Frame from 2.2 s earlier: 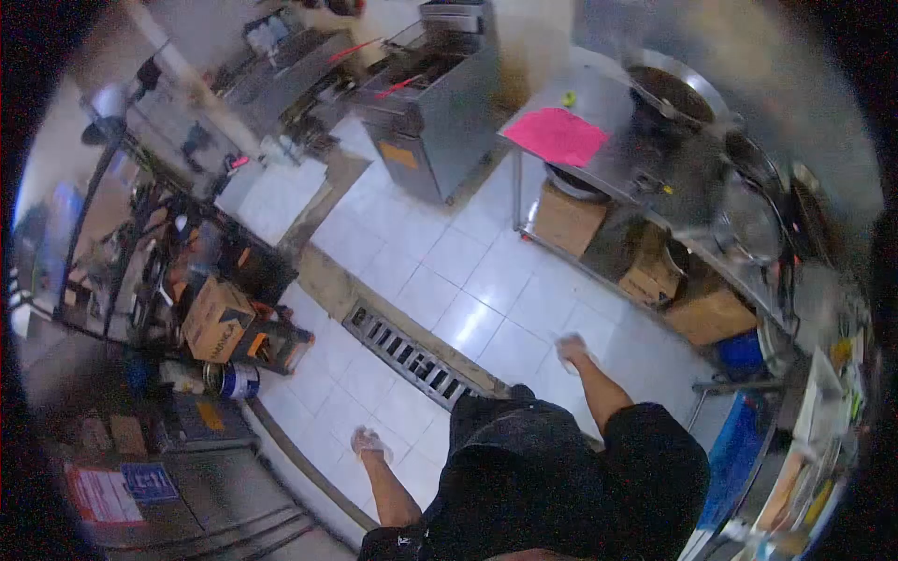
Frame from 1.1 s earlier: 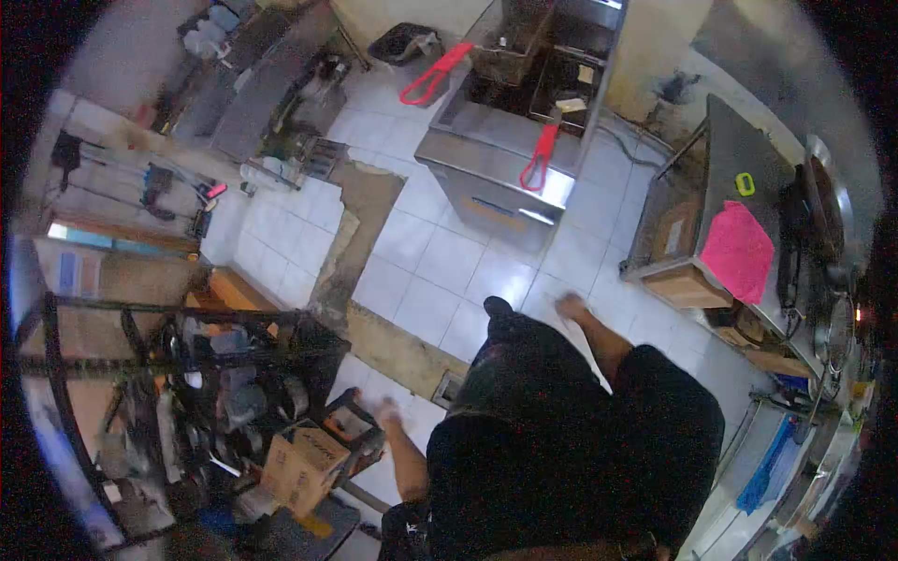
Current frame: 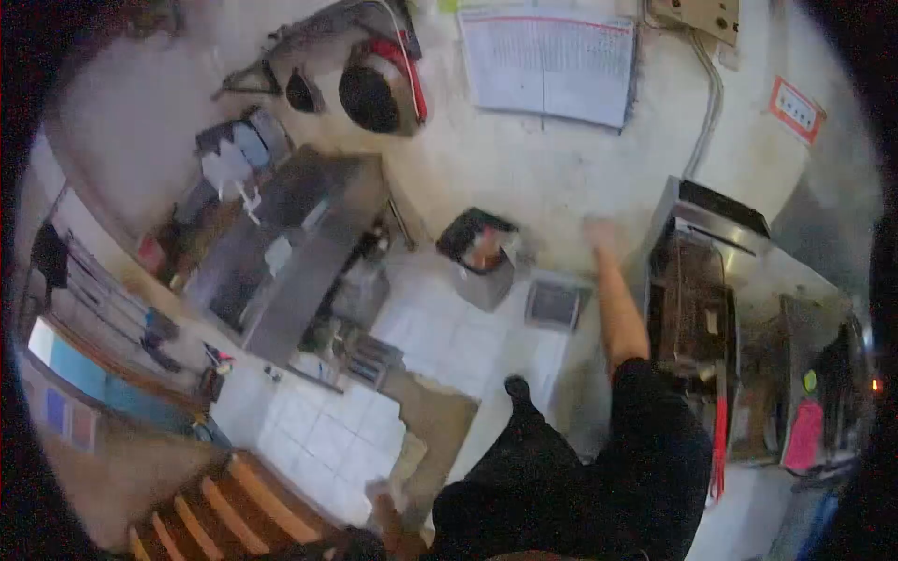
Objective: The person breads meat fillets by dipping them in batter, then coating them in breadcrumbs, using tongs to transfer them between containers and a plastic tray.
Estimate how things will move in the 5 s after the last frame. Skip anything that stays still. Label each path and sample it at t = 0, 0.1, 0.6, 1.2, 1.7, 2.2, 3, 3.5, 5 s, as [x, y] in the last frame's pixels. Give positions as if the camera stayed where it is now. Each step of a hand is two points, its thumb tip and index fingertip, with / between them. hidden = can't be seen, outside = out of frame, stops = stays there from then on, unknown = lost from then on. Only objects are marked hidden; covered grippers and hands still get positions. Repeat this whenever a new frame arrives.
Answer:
left hand: [377, 455]/[383, 456] [388, 430]/[393, 433] [371, 358]/[376, 361] [349, 409]/[353, 411] [386, 412]/[383, 409] [510, 411]/[515, 402] [669, 516]/[670, 513] [745, 560]/[747, 557] unknown
right hand: [585, 228]/[586, 226] [597, 148]/[600, 149] outside [533, 152]/[533, 154] [559, 523]/[553, 524] outside outside outside unknown

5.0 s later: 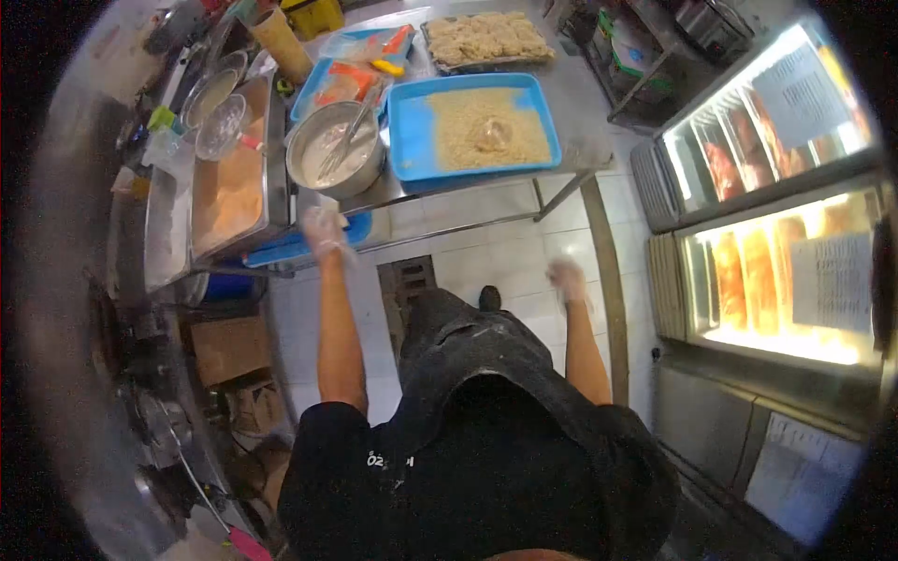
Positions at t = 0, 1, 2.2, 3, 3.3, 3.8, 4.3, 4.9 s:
meat fillet: [491, 135] [491, 135] [491, 135] [487, 128] [488, 130] [478, 128] [471, 120] [471, 120]
left hand: [334, 206]/[331, 208] [324, 161]/[313, 166] stops
right hand: [549, 275]/[552, 270] [514, 101]/[502, 118] [497, 103]/[498, 101] [469, 106]/[489, 101] [476, 117]/[493, 114] [485, 135]/[492, 108] [478, 96]/[484, 87] [445, 110]/[451, 93]

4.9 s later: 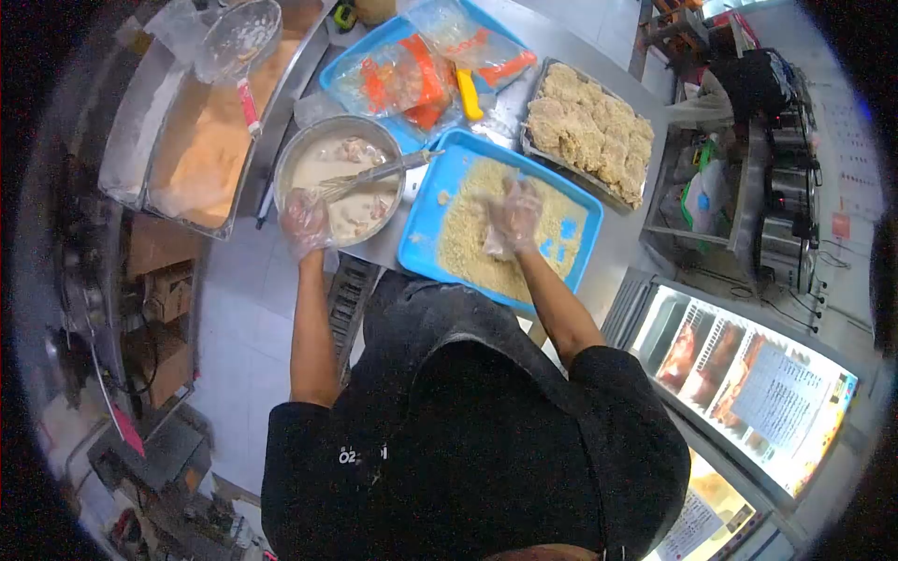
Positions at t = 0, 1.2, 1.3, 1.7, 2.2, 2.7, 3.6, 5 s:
meat fillet: [507, 220] [512, 223] [507, 232] [516, 234] [521, 230] [521, 221] [511, 243] [494, 213]
right hand: [489, 201]/[511, 182] [496, 212]/[519, 198] [489, 236]/[519, 216] [524, 234]/[530, 222] [529, 251]/[549, 239] [514, 203]/[533, 190] [514, 243]/[524, 239] [481, 197]/[498, 182]

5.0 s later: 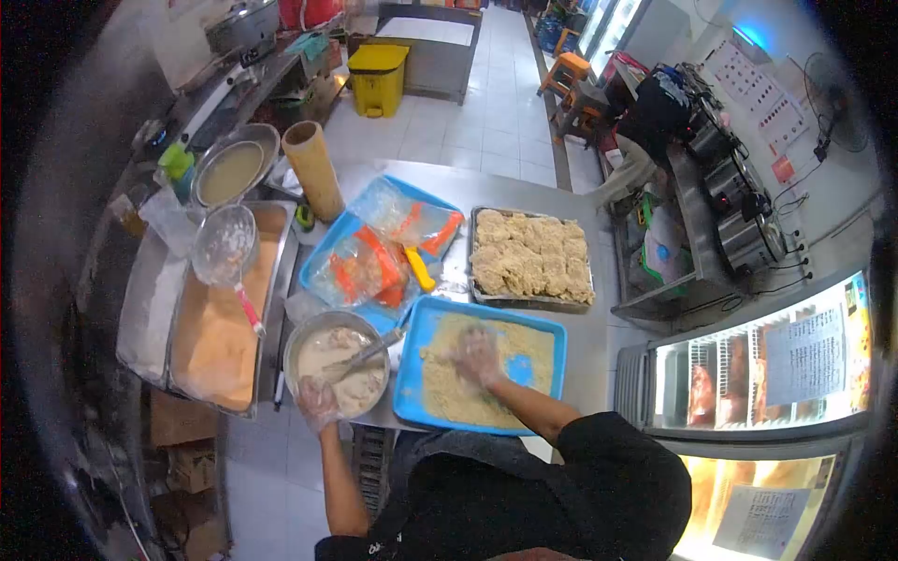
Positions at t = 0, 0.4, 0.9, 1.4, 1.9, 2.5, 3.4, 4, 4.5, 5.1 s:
metal whisk: [363, 356] [363, 356] [363, 356] [363, 356] [363, 356] [361, 354] [362, 369] [376, 364] stops
meat fillet: [471, 359] [482, 358] [491, 382] [480, 359] [533, 290] hidden hidden hidden hidden hidden
meat fillet: hidden hidden hidden hidden hidden hidden [336, 402] [333, 401] [331, 397] [318, 374]
left hand: [327, 384]/[311, 378] [326, 385]/[311, 378] [326, 381]/[313, 379] [324, 382]/[310, 377] [324, 381]/[312, 380] [323, 383]/[309, 381] [303, 392]/[304, 386] [320, 402]/[321, 393] [326, 389]/[324, 385] [311, 372]/[309, 366]
right hand: [455, 350]/[465, 333] [466, 345]/[475, 326] [494, 364]/[497, 353] [479, 350]/[489, 338] [539, 278]/[534, 280] [406, 339]/[405, 327] [361, 343]/[366, 341] [374, 333]/[379, 339] [392, 332]/[394, 340] [403, 345]/[404, 344]

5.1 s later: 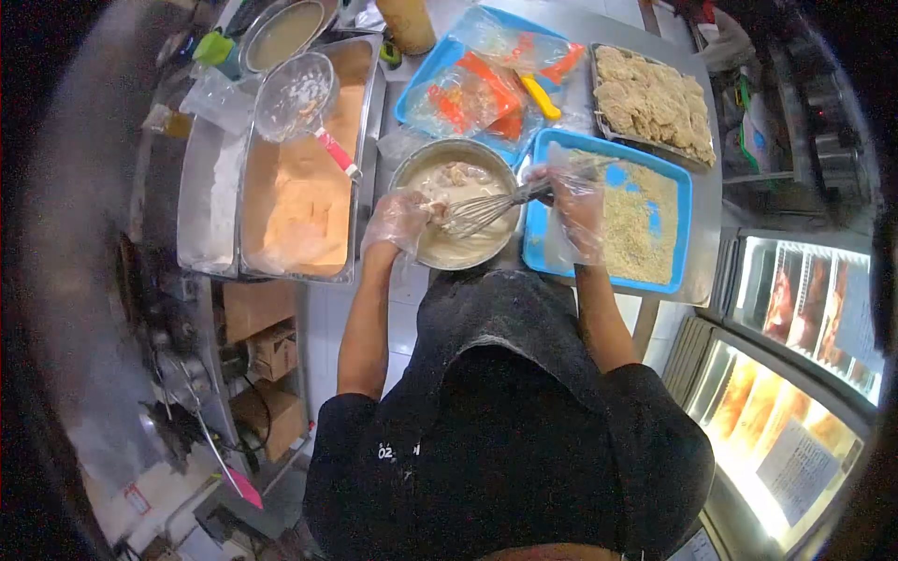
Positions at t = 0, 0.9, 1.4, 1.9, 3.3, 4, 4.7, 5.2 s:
blue plastic tray of breadcrumbs: [610, 210] [610, 210] [610, 210] [610, 210] [610, 210] [610, 210] [598, 218] [626, 222]
metal whisk: [516, 198] [527, 200] [537, 196] [532, 208] [512, 197] [506, 185] stops
meat fillet: [436, 215] [433, 211] [427, 207] [426, 199] [414, 197] [426, 204] [464, 210] [615, 237]
left hand: [427, 213]/[422, 207] [431, 211]/[421, 197] [430, 204]/[424, 196] [418, 188]/[413, 179] [422, 200]/[420, 190] [423, 203]/[417, 190] [504, 210]/[496, 201] [490, 238]/[484, 228]
right hand: [551, 172]/[548, 173] [555, 209]/[561, 191] [579, 191]/[587, 186] [575, 199]/[573, 197] [560, 179]/[549, 174] [680, 232]/[688, 227] [681, 244]/[677, 244] [680, 244]/[681, 228]

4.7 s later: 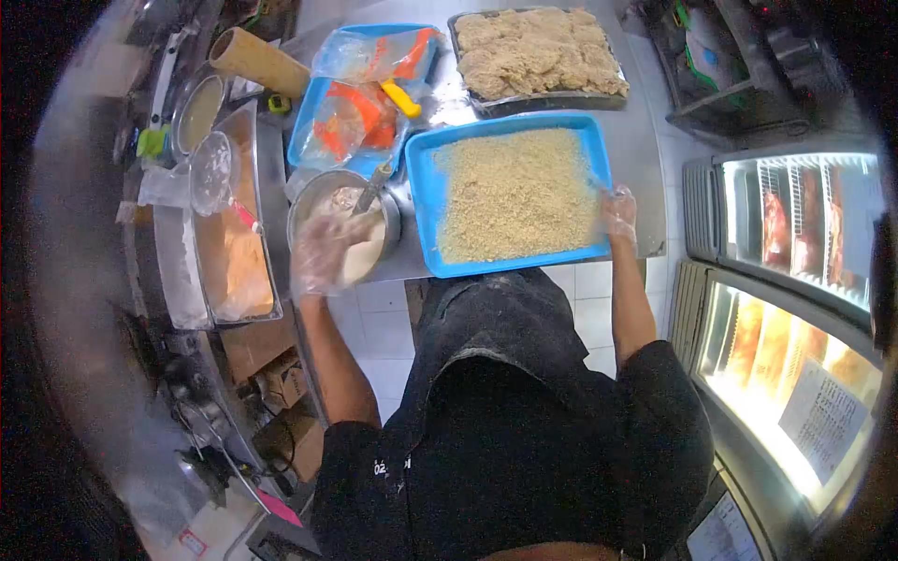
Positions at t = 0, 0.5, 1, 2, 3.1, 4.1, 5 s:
meat fillet: [355, 230] [533, 207] [533, 207] hidden hidden [497, 196] [501, 198]
left hand: [346, 233]/[340, 226] [373, 251]/[368, 243] [336, 251]/[329, 247] [339, 252]/[330, 249] [340, 248]/[335, 248] stops
right hand: [621, 193]/[616, 193] [585, 199]/[586, 179] [509, 154]/[507, 135] [540, 184]/[541, 161] [471, 176]/[482, 143] [470, 190]/[473, 169] [501, 191]/[511, 164]

